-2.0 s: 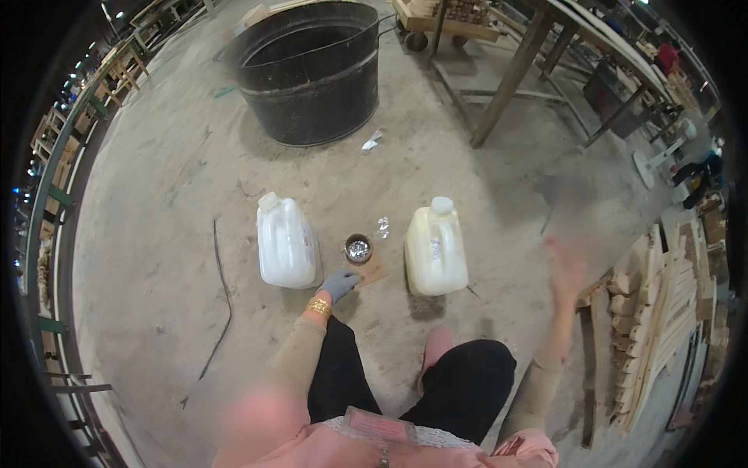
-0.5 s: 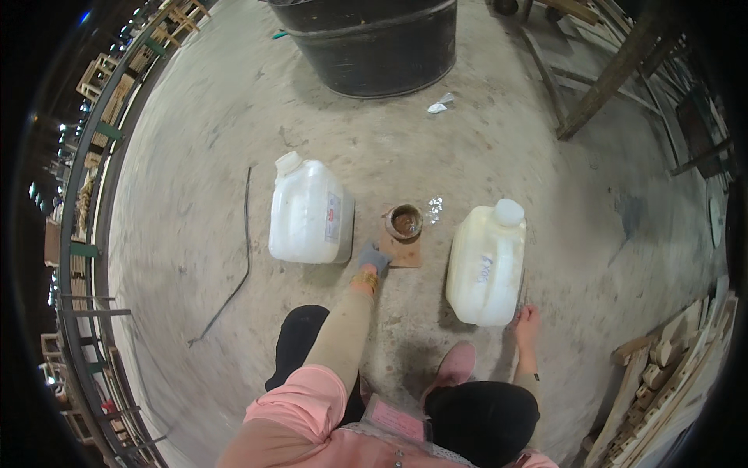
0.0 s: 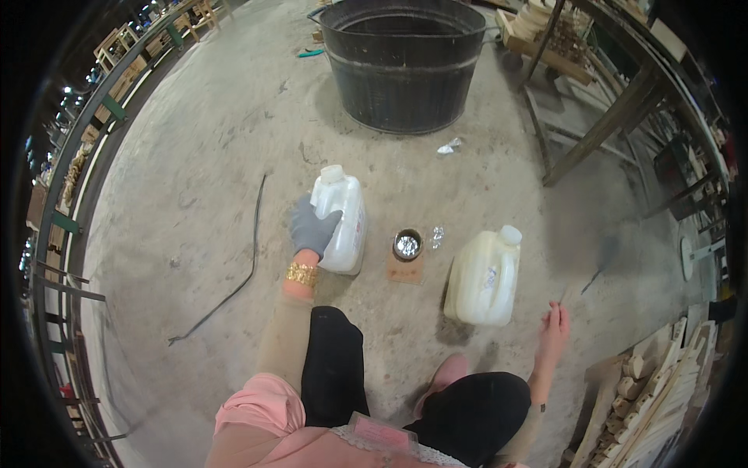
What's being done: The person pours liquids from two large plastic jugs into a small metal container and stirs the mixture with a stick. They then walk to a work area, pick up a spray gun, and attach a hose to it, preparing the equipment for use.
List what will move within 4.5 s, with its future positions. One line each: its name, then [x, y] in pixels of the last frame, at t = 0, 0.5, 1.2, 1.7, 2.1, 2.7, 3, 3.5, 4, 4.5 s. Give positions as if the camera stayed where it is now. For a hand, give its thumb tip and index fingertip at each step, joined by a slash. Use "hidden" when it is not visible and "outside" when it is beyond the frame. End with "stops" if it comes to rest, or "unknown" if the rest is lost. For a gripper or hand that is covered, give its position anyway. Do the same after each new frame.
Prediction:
white plastic jug: [340, 225] [353, 230] [353, 224] [352, 227] [344, 215] [318, 221] [320, 221] [318, 221] [308, 195] [302, 194]
yellowish plastic jug: [483, 278] [483, 278] [483, 278] [483, 278] [483, 278] [483, 278] [483, 274] [507, 287] [509, 280] [502, 279]
off-white jug cap: [332, 174] [349, 187] [365, 172] [419, 188] [409, 187] [393, 187] stops
bluish-white jug cap: [510, 235] [510, 235] [510, 235] [510, 235] [510, 235] [510, 235] [530, 243] [565, 265] [495, 269] [495, 269]
thin wooden stirring stick: [566, 295] [326, 175] [351, 150] [429, 167] [435, 213] [508, 217] [513, 242] [554, 247] [565, 233] [536, 211]
left hand: [332, 209]/[309, 194] [355, 225]/[342, 219] [352, 219]/[340, 214] [352, 226]/[342, 228] [341, 204]/[330, 206] [308, 207]/[305, 207] [311, 208]/[307, 207] [307, 208]/[298, 206] [295, 170]/[285, 177] [502, 298]/[498, 269]
right hand: [555, 307]/[549, 305] [344, 190]/[364, 184] [355, 175]/[372, 169] [423, 180]/[441, 174] [434, 233]/[440, 232] [516, 259]/[527, 266] [514, 272]/[531, 280] [538, 284]/[553, 301] [562, 266]/[564, 290] [541, 234]/[560, 253]

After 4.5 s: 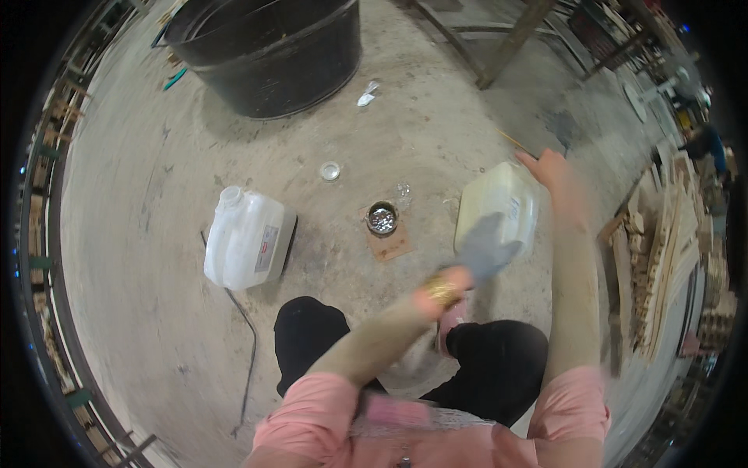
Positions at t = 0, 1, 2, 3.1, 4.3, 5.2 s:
yellowish plastic jug: [497, 213] [395, 271] [351, 285] [346, 278] [348, 262] [346, 257]
thin wooden stirring stick: [518, 144] [495, 182] [412, 210] [400, 232] [405, 203] [394, 228]
left hand: [518, 244]/[497, 212] [424, 272]/[404, 269] [362, 249]/[350, 264] [365, 219]/[348, 236] [377, 197]/[358, 215] [379, 190]/[364, 206]
right hand: [518, 155]/[542, 164] [495, 188]/[505, 187] [417, 230]/[425, 217] [421, 243]/[417, 232] [434, 222]/[427, 213] [423, 243]/[410, 236]

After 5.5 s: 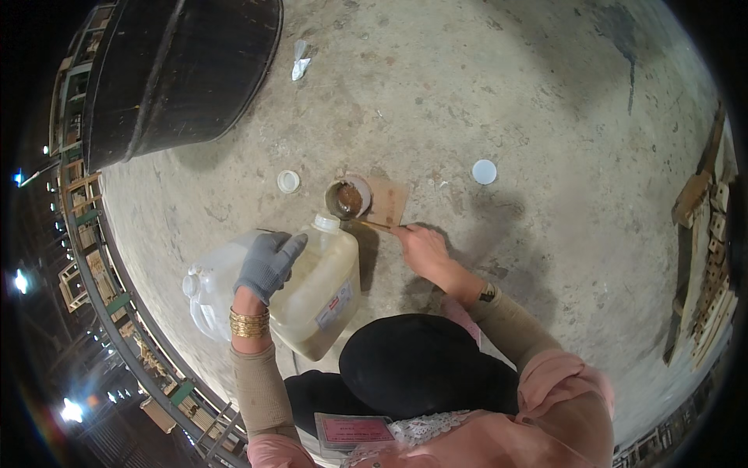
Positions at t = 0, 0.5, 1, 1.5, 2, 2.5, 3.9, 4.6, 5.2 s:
yellowish plastic jug: [316, 290] [317, 286] [317, 280] [318, 276] [319, 274] [318, 275] [322, 270] stops
thin wooden stirring stick: [373, 225] [381, 228] [382, 208] [377, 199] [376, 198] [368, 199] [360, 198] [356, 200] [356, 204]
left hand: [303, 236]/[296, 258] [305, 229]/[298, 251] [310, 215]/[300, 238] [313, 211]/[301, 234] stops
right hand: [409, 243]/[394, 229] [421, 247]/[408, 235] [426, 227]/[414, 216] [419, 219]/[408, 208] [415, 213]/[406, 205] [410, 215]/[399, 206] [403, 218]/[391, 209] [398, 218]/[386, 210] [396, 220]/[384, 212]

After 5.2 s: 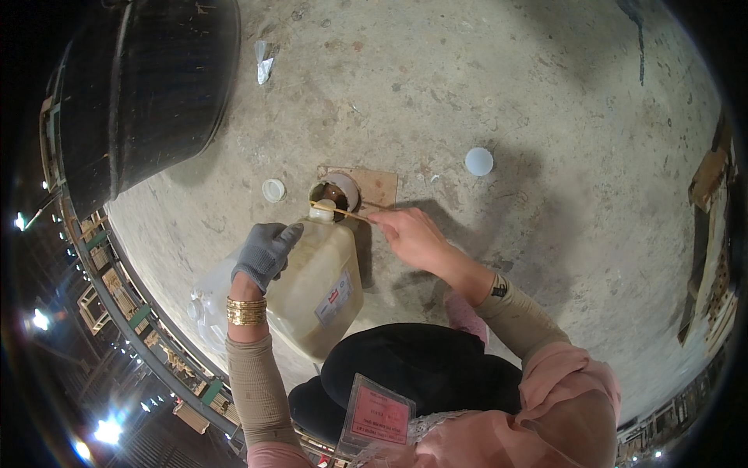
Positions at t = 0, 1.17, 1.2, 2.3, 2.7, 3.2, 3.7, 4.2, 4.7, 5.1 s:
yellowish plastic jug: [313, 285] [314, 285] [314, 285] [320, 297] [319, 299] [313, 296] [310, 322] [319, 331] [319, 333] [319, 340]
bluish-white jug cap: [479, 161] [479, 161] [479, 161] [479, 161] [479, 161] [479, 161] [479, 161] [479, 161] [472, 162] [303, 318]
thin wooden stirring stick: [340, 212] [343, 201] [342, 201] [336, 229] [336, 233] [348, 212] [339, 231] [316, 246] [326, 267] [326, 267]
left hand: [301, 225]/[294, 248] [301, 225]/[293, 250] [301, 224]/[293, 250] [298, 253]/[296, 262] [295, 259]/[295, 269] [273, 289]/[272, 279] [289, 348]/[277, 335] [307, 370]/[297, 360] [310, 373]/[304, 367] [312, 372]/[305, 361]
right hand: [385, 225]/[372, 216] [390, 218]/[377, 210] [390, 218]/[377, 210] [379, 229]/[367, 225] [383, 231]/[365, 224] [396, 219]/[383, 208] [388, 217]/[382, 209] [363, 192]/[367, 189] [478, 156]/[474, 131] [337, 295]/[308, 273]

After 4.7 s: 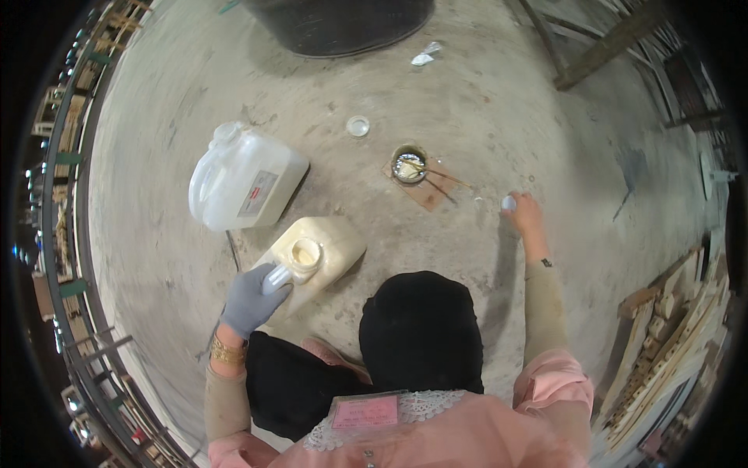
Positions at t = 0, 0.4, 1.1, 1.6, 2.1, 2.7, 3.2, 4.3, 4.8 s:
white plastic jug: [247, 179] [247, 179] [247, 179] [247, 179] [247, 179] [253, 173] [250, 177] [353, 157] [373, 154]
yellowish plastic jug: [309, 261] [304, 267] [317, 259] [308, 252] [272, 265] stops
bluish-white jug cap: [510, 204] [406, 195] [295, 261] [294, 242] [255, 263] stops
thin wooden stirring stick: [430, 171] [430, 171] [430, 171] [430, 171] [430, 171] [430, 169] [431, 168] [447, 159] [453, 156]
left hand: [290, 288]/[281, 279] [293, 287]/[287, 274] [304, 274]/[300, 270] [285, 269]/[280, 262] [228, 270]/[224, 256] [234, 161]/[227, 160] [231, 167]/[226, 178] [373, 148]/[344, 141] [398, 140]/[370, 134]
right hand: [509, 206]/[514, 191] [426, 205]/[417, 174] [321, 260]/[315, 228] [325, 210]/[333, 162] [443, 162]/[447, 146] [265, 126]/[274, 108] [443, 167]/[454, 158] [442, 187]/[447, 175] [450, 186]/[455, 172]

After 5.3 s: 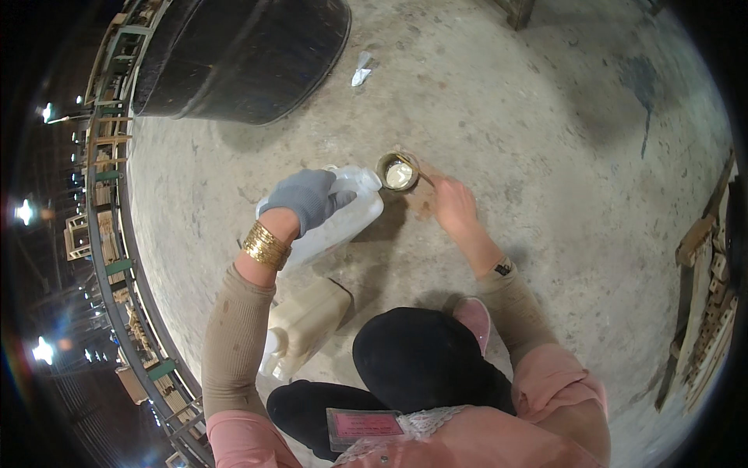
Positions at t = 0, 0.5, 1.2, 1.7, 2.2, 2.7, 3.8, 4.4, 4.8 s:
white plastic jug: [332, 218] [342, 213] [348, 203] [350, 199] [353, 197] [358, 194] stops
thin wooden stirring stick: [415, 168] [428, 163] [430, 154] [434, 158] [429, 154] stops
left hand: [349, 196]/[327, 198] [366, 184]/[346, 182] [372, 171]/[350, 168] [379, 162]/[352, 162] [380, 158]/[353, 155] [385, 155]/[358, 153] stops
right hand: [437, 194]/[434, 182] [450, 187]/[445, 178] [444, 182]/[443, 176] [448, 188]/[446, 180] [445, 193]/[444, 177] [455, 193]/[443, 173] [454, 189]/[444, 174] [447, 186]/[439, 173] [447, 183]/[439, 173]

